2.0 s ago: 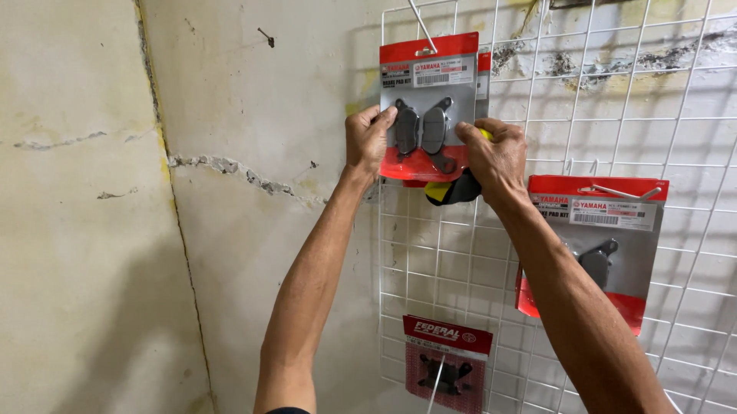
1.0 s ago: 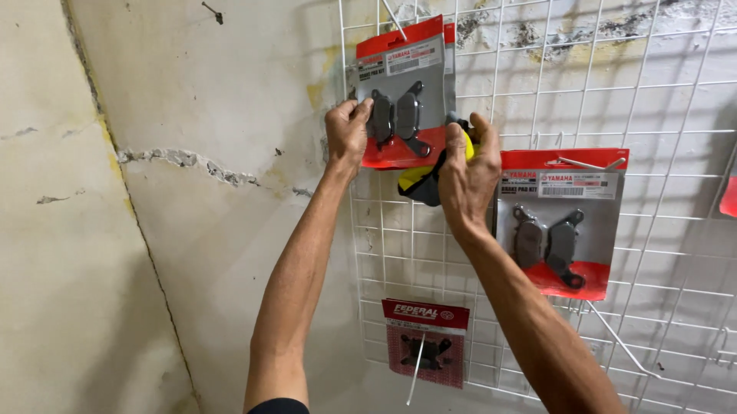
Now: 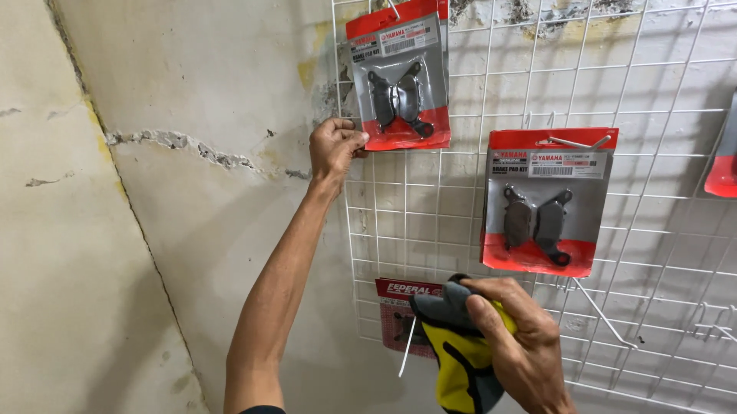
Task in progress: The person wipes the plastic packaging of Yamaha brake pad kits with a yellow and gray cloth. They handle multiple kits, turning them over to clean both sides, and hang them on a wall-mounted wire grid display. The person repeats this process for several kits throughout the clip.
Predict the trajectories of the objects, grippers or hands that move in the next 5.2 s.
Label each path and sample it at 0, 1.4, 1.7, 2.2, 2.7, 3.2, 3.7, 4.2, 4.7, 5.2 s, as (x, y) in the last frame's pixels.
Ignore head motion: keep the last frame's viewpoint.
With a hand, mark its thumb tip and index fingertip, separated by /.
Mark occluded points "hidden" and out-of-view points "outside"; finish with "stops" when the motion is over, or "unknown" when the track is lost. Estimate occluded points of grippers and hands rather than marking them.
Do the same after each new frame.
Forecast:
yellow and gray cloth: (461, 345) (626, 358) (620, 356) (621, 357) (618, 356) (627, 364) (638, 378) (648, 391) (650, 398) (654, 403)
Yamaha brake pad kit: (398, 78) (449, 166) stops
Yamaha brake pad kit: (545, 204) (542, 237) (539, 240) (539, 243) (539, 245) (541, 252) (546, 257) (548, 260) (543, 263) (540, 263)
left hand: (362, 136)/(356, 127) (485, 271)/(482, 251) (485, 276)/(481, 257) (489, 277)/(484, 257) (500, 276)/(497, 261) (503, 286)/(501, 267) (502, 295)/(504, 273) (502, 301)/(502, 277) (495, 306)/(495, 280) (491, 312)/(490, 283)
right hand: (475, 305)/(464, 288) (604, 296)/(603, 276) (591, 294)/(589, 279) (589, 292)/(587, 285) (586, 292)/(586, 288) (593, 299)/(592, 298) (607, 306)/(604, 310) (614, 316)/(610, 313) (614, 322)/(607, 313) (614, 327)/(611, 318)

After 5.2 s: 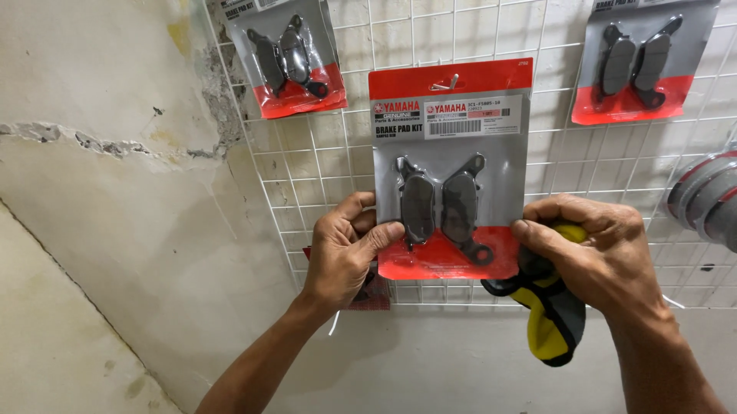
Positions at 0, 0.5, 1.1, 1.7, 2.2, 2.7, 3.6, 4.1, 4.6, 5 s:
yellow and gray cloth: (548, 299) (552, 318) (545, 386) outside outside outside outside outside outside outside
Yamaha brake pad kit: (449, 171) (452, 180) (435, 250) (407, 342) (408, 385) (434, 408) outside outside outside outside
left hand: (399, 232)/(399, 200) (399, 249)/(397, 213) (381, 319)/(380, 284) outside/(356, 384) outside outside outside outside outside outside
right hand: (521, 231)/(520, 222) (526, 250)/(527, 235) (511, 317)/(508, 306) outside/(479, 405) outside outside outside outside outside outside

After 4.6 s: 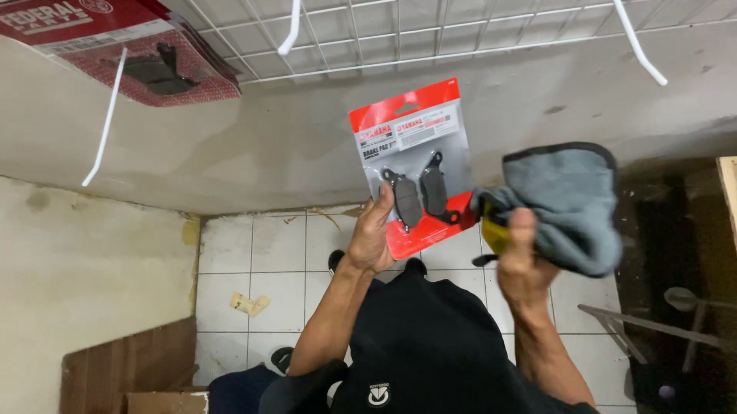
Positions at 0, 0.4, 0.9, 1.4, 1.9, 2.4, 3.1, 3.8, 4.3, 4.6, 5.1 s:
yellow and gray cloth: (555, 207) (433, 184) (415, 207) (426, 202) (430, 195) (400, 213) (404, 215) (412, 227) (423, 172) (427, 176) (423, 184)
Yamaha brake pad kit: (416, 169) (438, 170) (417, 149) (405, 145) (417, 154) (419, 152) (407, 142) (386, 132) (408, 147) (409, 159) (421, 168)
left hand: (385, 185)/(412, 175) (400, 188)/(424, 185) (384, 164)/(413, 168) (374, 155)/(398, 160) (380, 168)/(410, 168) (370, 161)/(402, 184) (376, 156)/(403, 147) (342, 147)/(383, 140) (376, 166)/(406, 175) (368, 164)/(410, 177) (386, 183)/(420, 193)
right hand: (516, 225)/(519, 204) (408, 210)/(420, 155) (409, 225)/(419, 173) (420, 217)/(424, 171) (410, 225)/(434, 170) (393, 241)/(387, 188) (404, 234)/(394, 190) (412, 242)/(413, 217) (397, 210)/(419, 157) (419, 203)/(413, 149) (417, 200)/(408, 160)

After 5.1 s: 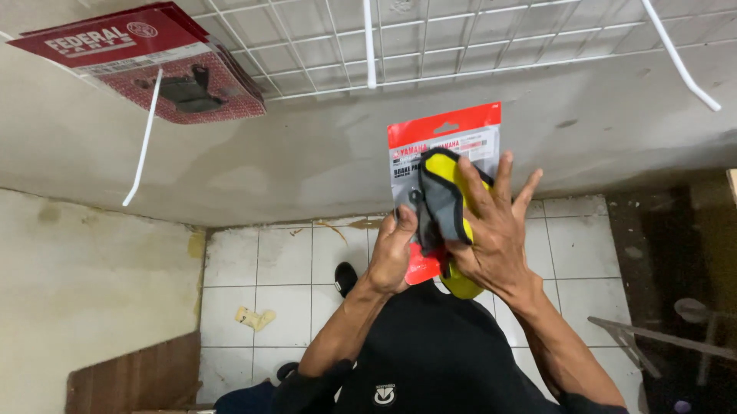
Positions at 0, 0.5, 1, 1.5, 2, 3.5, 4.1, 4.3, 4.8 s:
yellow and gray cloth: (449, 207) (449, 221) (441, 238) (460, 220) (433, 232) (440, 213) (443, 205) (438, 219) (446, 203)
Yamaha brake pad kit: (444, 190) (446, 187) (430, 169) (409, 152) (435, 159) (446, 174) (441, 165) (430, 164) (434, 171)
left hand: (410, 205)/(443, 214) (402, 199)/(441, 195) (372, 171)/(423, 173) (369, 178)/(407, 154) (398, 188)/(426, 174) (406, 192)/(431, 201) (407, 182)/(439, 174) (403, 180)/(419, 168) (393, 190)/(419, 177)
right hand: (443, 224)/(433, 183) (420, 264)/(422, 204) (419, 287)/(407, 243) (439, 251)/(439, 221) (424, 260)/(412, 233) (421, 240)/(415, 194) (428, 232)/(424, 189) (419, 250)/(418, 203) (430, 227)/(430, 186)

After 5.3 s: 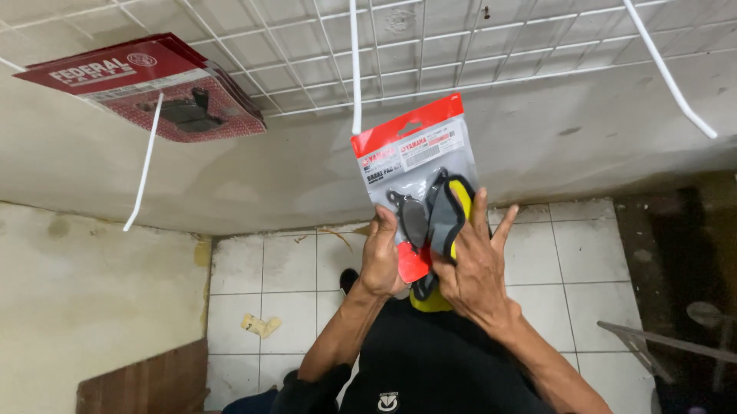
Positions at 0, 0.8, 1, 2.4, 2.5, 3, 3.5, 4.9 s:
yellow and gray cloth: (447, 228) (421, 254) (418, 253) (483, 290) (490, 281) (508, 239) (497, 245) (461, 232)
Yamaha brake pad kit: (420, 186) (414, 172) (413, 162) (431, 210) (437, 215) (445, 241) (443, 234) (403, 184)
left hand: (383, 204)/(412, 188) (363, 195)/(395, 172) (355, 191)/(393, 168) (431, 245)/(419, 228) (435, 252)/(424, 236) (441, 276)/(431, 258) (438, 267)/(427, 248) (421, 213)/(412, 201)
right hand: (433, 249)/(432, 214) (408, 298)/(395, 247) (413, 291)/(402, 242) (460, 242)/(464, 233) (466, 225)/(471, 217) (499, 177)/(506, 175) (480, 202)/(485, 198) (441, 258)/(450, 249)

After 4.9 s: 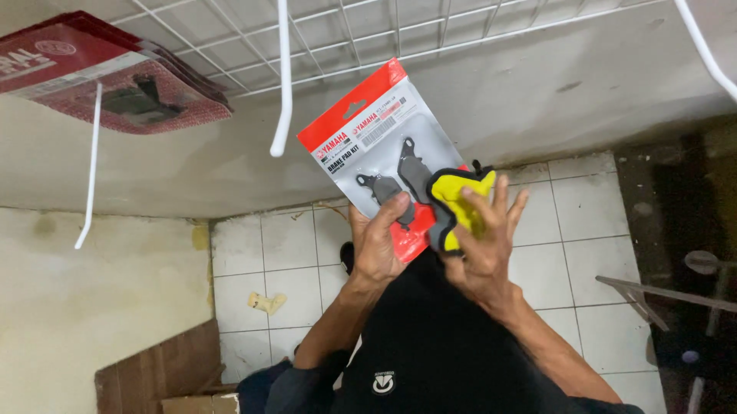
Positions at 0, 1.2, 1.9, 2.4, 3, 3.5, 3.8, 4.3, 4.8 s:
yellow and gray cloth: (456, 207) (457, 223) (444, 207) (444, 220) (435, 233) (436, 228) (433, 221) (435, 236) (438, 226)
Yamaha brake pad kit: (389, 161) (392, 163) (418, 164) (422, 164) (414, 174) (416, 173) (422, 181) (414, 170) (442, 184)
left hand: (409, 191)/(399, 178) (401, 189)/(395, 179) (417, 200)/(417, 183) (394, 192)/(412, 182) (374, 187)/(409, 193) (374, 193)/(412, 195) (382, 197)/(415, 199) (370, 191)/(406, 186) (383, 198)/(429, 189)
right hand: (436, 235)/(445, 225) (436, 251)/(447, 224) (426, 225)/(428, 218) (419, 242)/(420, 199) (412, 265)/(408, 211) (410, 262)/(409, 205) (406, 249)/(402, 199) (412, 277)/(404, 223) (406, 261)/(396, 207)

